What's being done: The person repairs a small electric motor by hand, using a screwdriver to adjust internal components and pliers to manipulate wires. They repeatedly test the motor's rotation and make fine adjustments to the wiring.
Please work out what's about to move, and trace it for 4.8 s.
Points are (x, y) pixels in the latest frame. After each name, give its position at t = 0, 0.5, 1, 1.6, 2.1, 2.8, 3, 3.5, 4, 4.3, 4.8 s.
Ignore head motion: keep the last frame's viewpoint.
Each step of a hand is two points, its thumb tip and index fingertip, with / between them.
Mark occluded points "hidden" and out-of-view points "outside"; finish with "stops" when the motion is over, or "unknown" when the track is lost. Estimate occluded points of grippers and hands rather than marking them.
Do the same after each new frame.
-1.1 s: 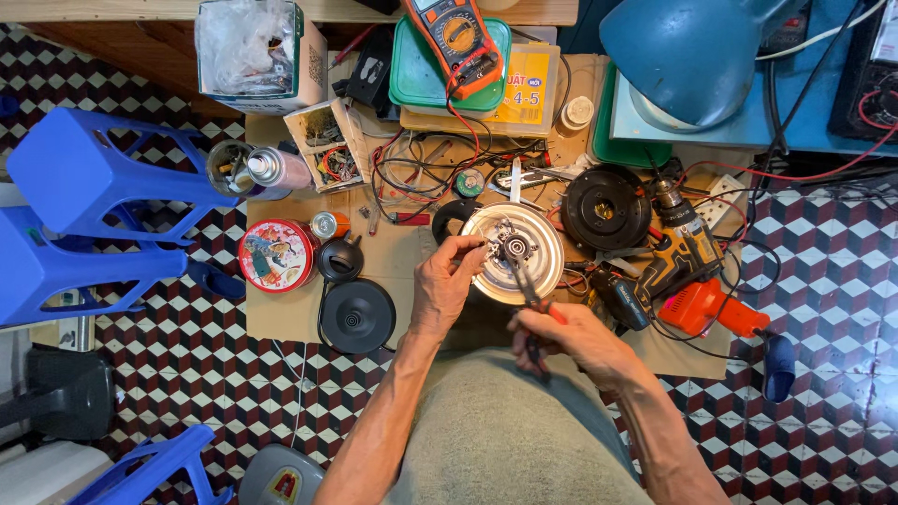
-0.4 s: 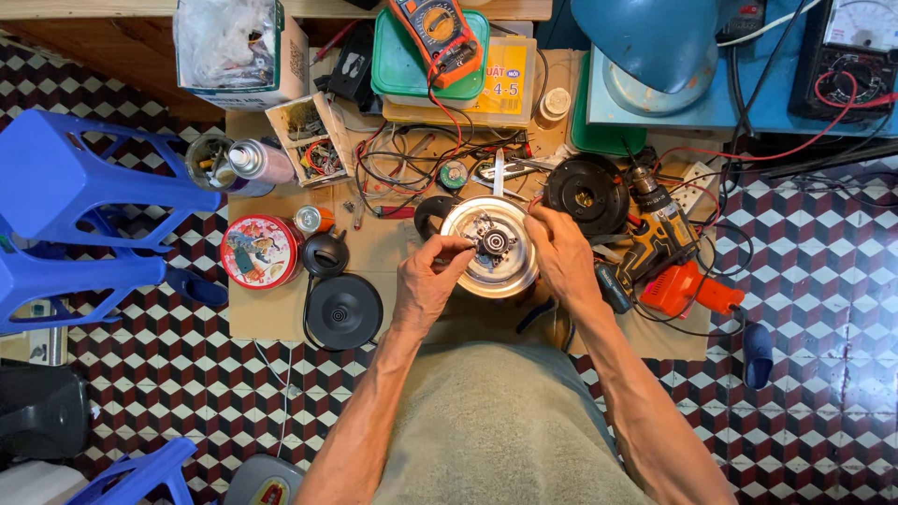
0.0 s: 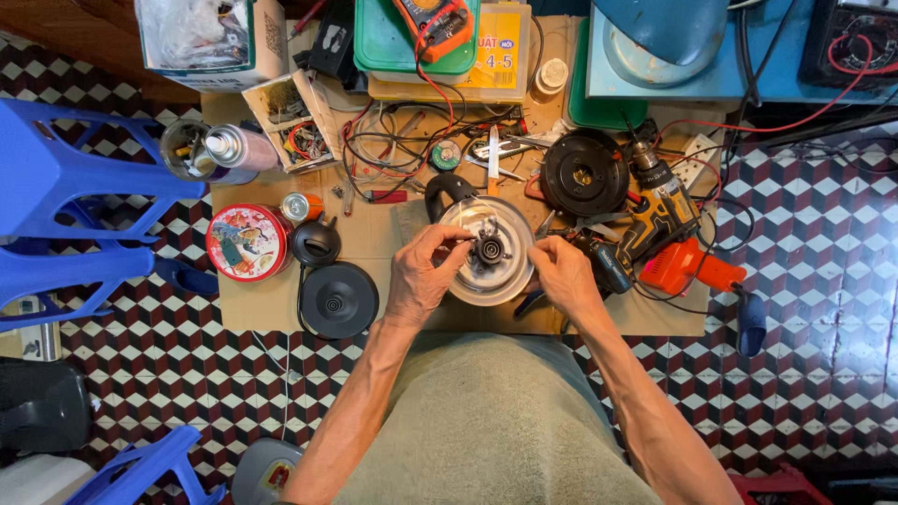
steel electric kettle with black handle: (485, 251) (465, 266) (452, 264) (437, 251) (424, 237) (424, 231) (424, 230) (424, 226) stops
left hand: (468, 247)/(465, 237) (467, 253)/(465, 245) (457, 253)/(457, 243) (447, 247)/(450, 238) (435, 263)/(420, 244) (447, 231)/(415, 221) (443, 228)/(421, 222) (440, 222)/(429, 224) (446, 221)/(442, 219) (452, 233)/(460, 226) (462, 240)/(473, 228)
right hand: (532, 250)/(531, 253) (506, 287)/(509, 291) (502, 272)/(507, 281) (481, 244)/(483, 222) (467, 255)/(472, 244) (466, 249)/(471, 235) (467, 249)/(472, 232) (466, 245)/(472, 226) (465, 241)/(472, 226) (473, 241)/(471, 224) (476, 242)/(470, 230)

